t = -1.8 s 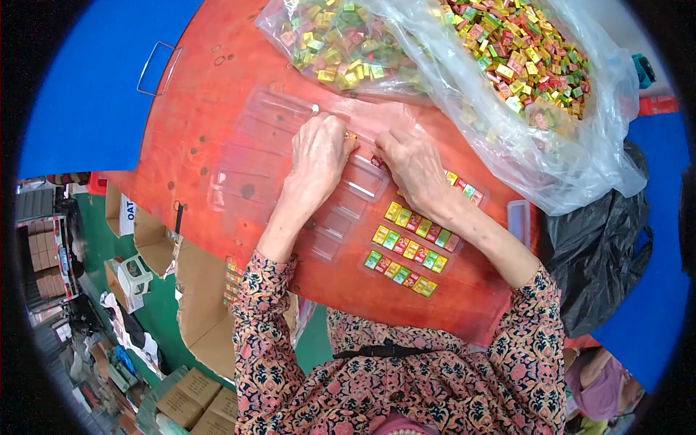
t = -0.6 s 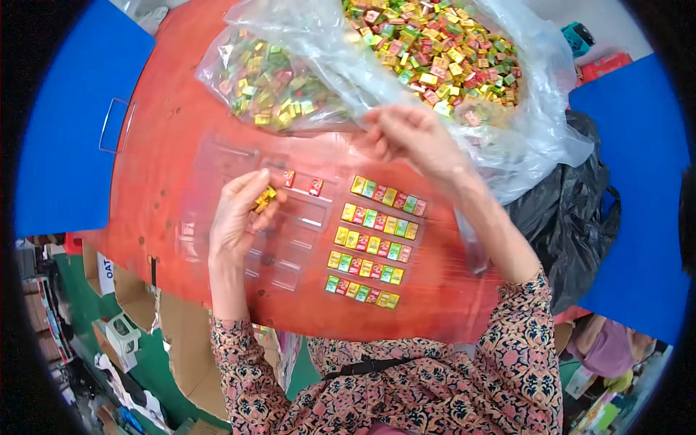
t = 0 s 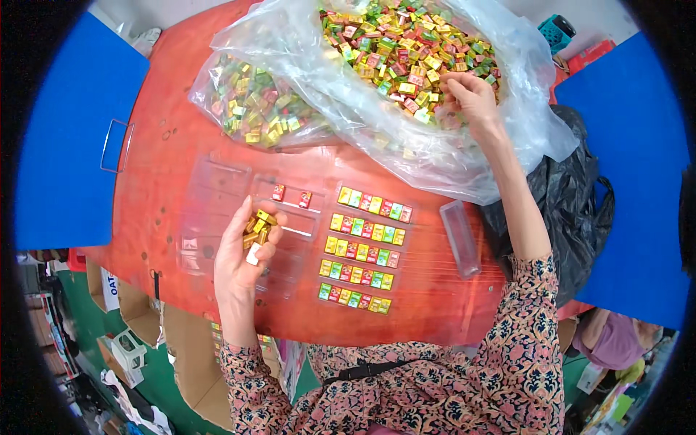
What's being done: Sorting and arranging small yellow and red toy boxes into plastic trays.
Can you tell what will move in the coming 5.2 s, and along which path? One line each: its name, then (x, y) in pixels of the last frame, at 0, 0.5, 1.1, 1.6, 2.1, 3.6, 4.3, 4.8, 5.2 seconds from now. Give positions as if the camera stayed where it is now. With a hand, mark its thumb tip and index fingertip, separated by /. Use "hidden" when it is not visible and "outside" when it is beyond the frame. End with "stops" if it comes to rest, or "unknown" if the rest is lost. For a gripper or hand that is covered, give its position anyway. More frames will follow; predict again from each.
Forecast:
handful of yellow and red toy boxes: (258, 232) (267, 237) (260, 214) (256, 198) (262, 196) hidden hidden hidden hidden
small green toy box: hidden hidden (324, 168) (293, 196) hidden (311, 199) stops
left hand: (242, 197)/(268, 206) (257, 210)/(275, 214) (257, 192)/(263, 198) (269, 190)/(268, 189) (277, 188)/(275, 185) stops
right hand: (442, 78)/(437, 80) (431, 104)/(437, 98) (332, 172)/(331, 158) (302, 203)/(309, 190) (310, 179)/(311, 173) (318, 203)/(318, 194) (317, 198)/(319, 191) (321, 200)/(320, 193) (323, 202)/(320, 193)

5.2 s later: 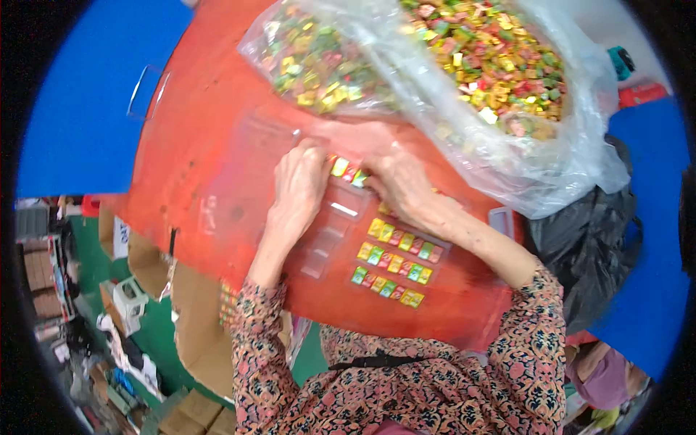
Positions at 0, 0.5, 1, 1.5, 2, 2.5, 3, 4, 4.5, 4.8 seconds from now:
left hand: (326, 162)/(322, 158) (325, 162)/(319, 162) (321, 164)/(316, 162) (319, 163)/(312, 163) (351, 184)/(348, 179) (333, 174)/(332, 170) (332, 175)/(331, 170) (331, 174)/(332, 166) (327, 166)/(323, 166) (322, 163)/(319, 158)
right hand: (369, 181)/(367, 171) (490, 87)/(492, 80) (501, 89)/(501, 86) (462, 91)/(470, 87) (472, 84)/(478, 83) (393, 157)/(397, 166) (364, 171)/(376, 178) (370, 171)/(376, 171) (348, 160)/(360, 164) (349, 166)/(362, 169)

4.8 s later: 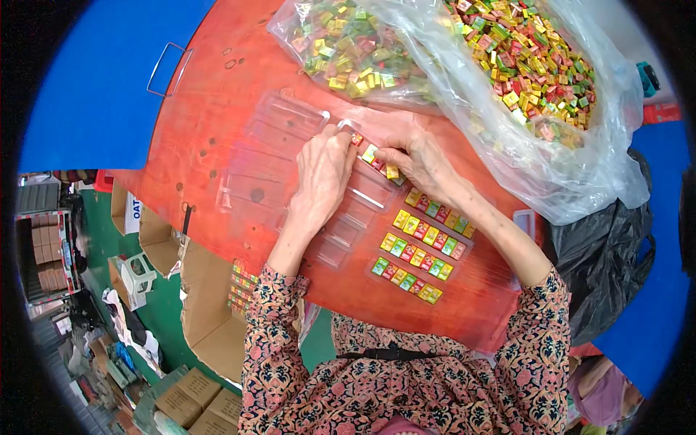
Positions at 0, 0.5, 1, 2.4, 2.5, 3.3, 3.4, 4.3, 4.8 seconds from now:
small yellow toy box: (391, 171) (379, 164) (367, 158) stops
left hand: (352, 148)/(349, 143) (349, 147)/(347, 139) (347, 146)/(344, 139) (345, 148)/(341, 147) (344, 149)/(340, 146) (342, 148)/(336, 130) (342, 148)/(336, 130) (348, 147)/(343, 136) (307, 130)/(334, 138)
right hand: (380, 153)/(393, 157) (354, 129)/(361, 127) (370, 145)/(373, 140) (419, 197)/(414, 186) (419, 198)/(413, 186) (417, 205)/(405, 175) (416, 204)/(403, 175) (427, 184)/(417, 173) (411, 158)/(403, 148)

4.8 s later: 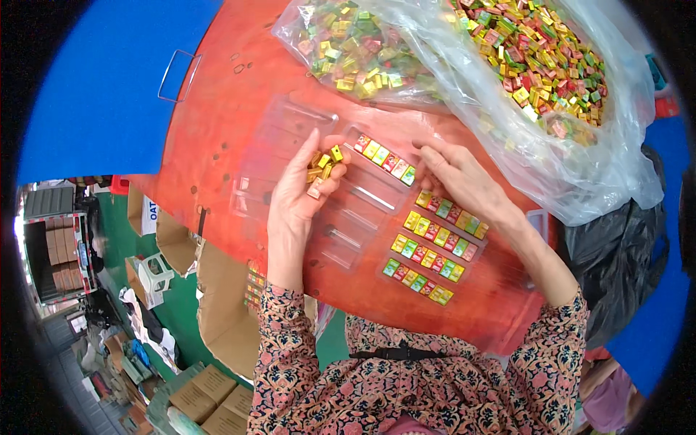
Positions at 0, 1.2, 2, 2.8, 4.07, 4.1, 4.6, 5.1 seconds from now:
handful of yellow and red toy boxes: (322, 169) (337, 212) (319, 224) (315, 228) (317, 262) (317, 262) (331, 266) (370, 248)
small yellow toy box: (337, 153) (360, 174) (355, 137) stops
left hand: (314, 133)/(342, 140) (320, 174)/(362, 171) (304, 193)/(334, 190) (294, 201)/(326, 191) (289, 244)/(325, 226) (289, 244)/(325, 225) (315, 248)/(350, 227) (358, 222)/(384, 213)
right hand: (419, 158)/(411, 148) (371, 169)/(372, 162) (362, 125)/(361, 121) (382, 116)/(376, 117) (356, 182)/(357, 176) (351, 192)/(351, 186) (341, 306)/(346, 292) (450, 202)/(453, 181)

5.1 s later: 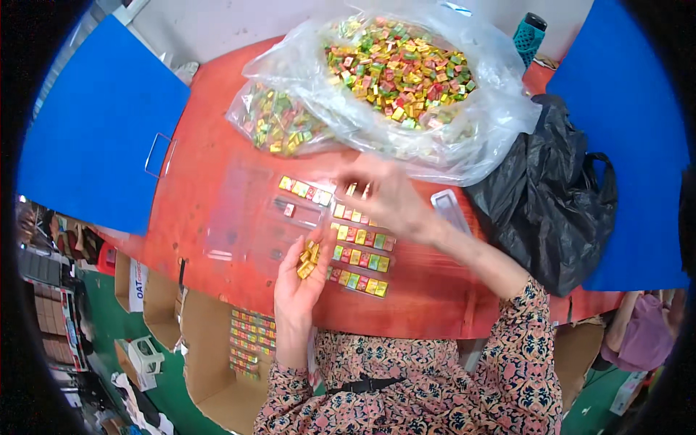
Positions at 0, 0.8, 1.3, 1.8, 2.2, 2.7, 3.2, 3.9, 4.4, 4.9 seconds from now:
handful of yellow and red toy boxes: (308, 259) hidden hidden (391, 97) (391, 101) (392, 112) (295, 285) (270, 301) stops
small red toy box: hidden hidden hidden hidden hidden (431, 98) hidden hidden (307, 213) (299, 214)
left hand: (294, 238)/(313, 228) (391, 59)/(395, 73) (394, 66)/(401, 77) (373, 77)/(390, 76) (370, 81)/(392, 80) (369, 91)/(393, 92) (278, 261)/(290, 269) (252, 286)/(262, 287) stops
right hand: (343, 194)/(345, 182) (422, 107)/(440, 83) (404, 90)/(405, 77) (407, 83)/(402, 79) (412, 80)/(409, 74) (431, 77)/(420, 76) (330, 181)/(334, 182) (305, 205)/(307, 201) (309, 200)/(314, 201) (304, 224)/(306, 220)

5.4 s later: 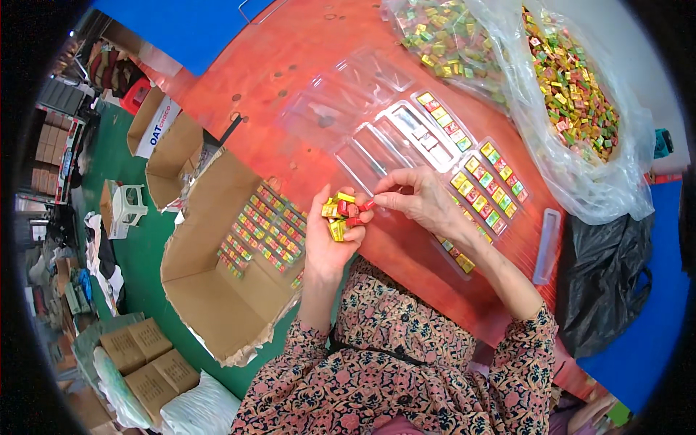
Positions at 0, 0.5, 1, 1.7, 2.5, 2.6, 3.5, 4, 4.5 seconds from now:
right hand: (378, 198)/(379, 193) (375, 189)/(376, 189) (345, 192)/(353, 187) (430, 131)/(429, 132) (433, 127)/(438, 129) (433, 130)/(439, 132) (362, 220)/(358, 213) (443, 146)/(447, 147) (443, 149)/(446, 142)

